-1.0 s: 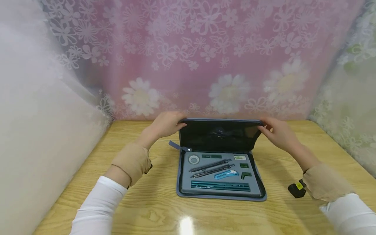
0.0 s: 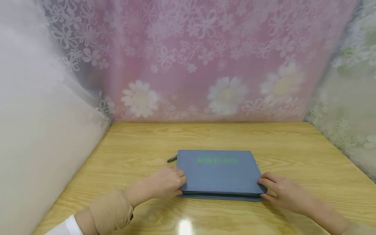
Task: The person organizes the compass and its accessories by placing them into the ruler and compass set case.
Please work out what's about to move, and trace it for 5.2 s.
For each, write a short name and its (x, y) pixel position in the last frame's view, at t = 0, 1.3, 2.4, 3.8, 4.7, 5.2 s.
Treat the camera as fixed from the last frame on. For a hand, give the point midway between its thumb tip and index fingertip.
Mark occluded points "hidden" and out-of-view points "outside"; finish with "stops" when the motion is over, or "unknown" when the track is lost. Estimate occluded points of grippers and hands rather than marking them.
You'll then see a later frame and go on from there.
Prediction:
left hand: (186, 188) (223, 190) stops
right hand: (260, 188) (261, 160) (255, 157) (257, 157) (256, 160) (258, 165)

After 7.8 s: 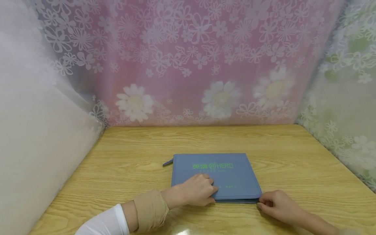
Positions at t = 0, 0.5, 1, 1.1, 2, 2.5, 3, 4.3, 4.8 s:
left hand: (221, 195) (221, 195) (194, 164) (192, 163) (193, 188) (196, 194) stops
right hand: (263, 206) (252, 207) (253, 205) (253, 204) (257, 168) (245, 157) (237, 150) (240, 163) (242, 170)

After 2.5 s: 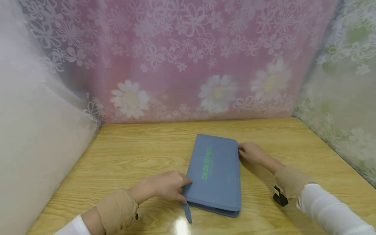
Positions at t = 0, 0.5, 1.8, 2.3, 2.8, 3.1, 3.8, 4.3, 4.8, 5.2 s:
left hand: (193, 190) (194, 190) (193, 190) (193, 190) (193, 190) (193, 191) (193, 190) (193, 190) (194, 189) (191, 182)
right hand: (243, 152) (235, 146) (237, 158) (240, 165) (240, 171) (242, 176) (244, 191) (246, 201) (244, 206) (245, 206)

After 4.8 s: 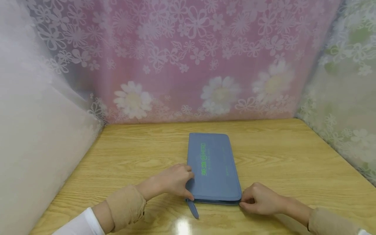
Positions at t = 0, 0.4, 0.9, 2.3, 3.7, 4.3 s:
blue zippered compass set case: (213, 168) (212, 168) (214, 167) (196, 162) (193, 158) hidden
left hand: (196, 189) (193, 182) (201, 188) (223, 188) (223, 174) unknown
right hand: (245, 206) (246, 206) (254, 193) (237, 154) (234, 151) unknown

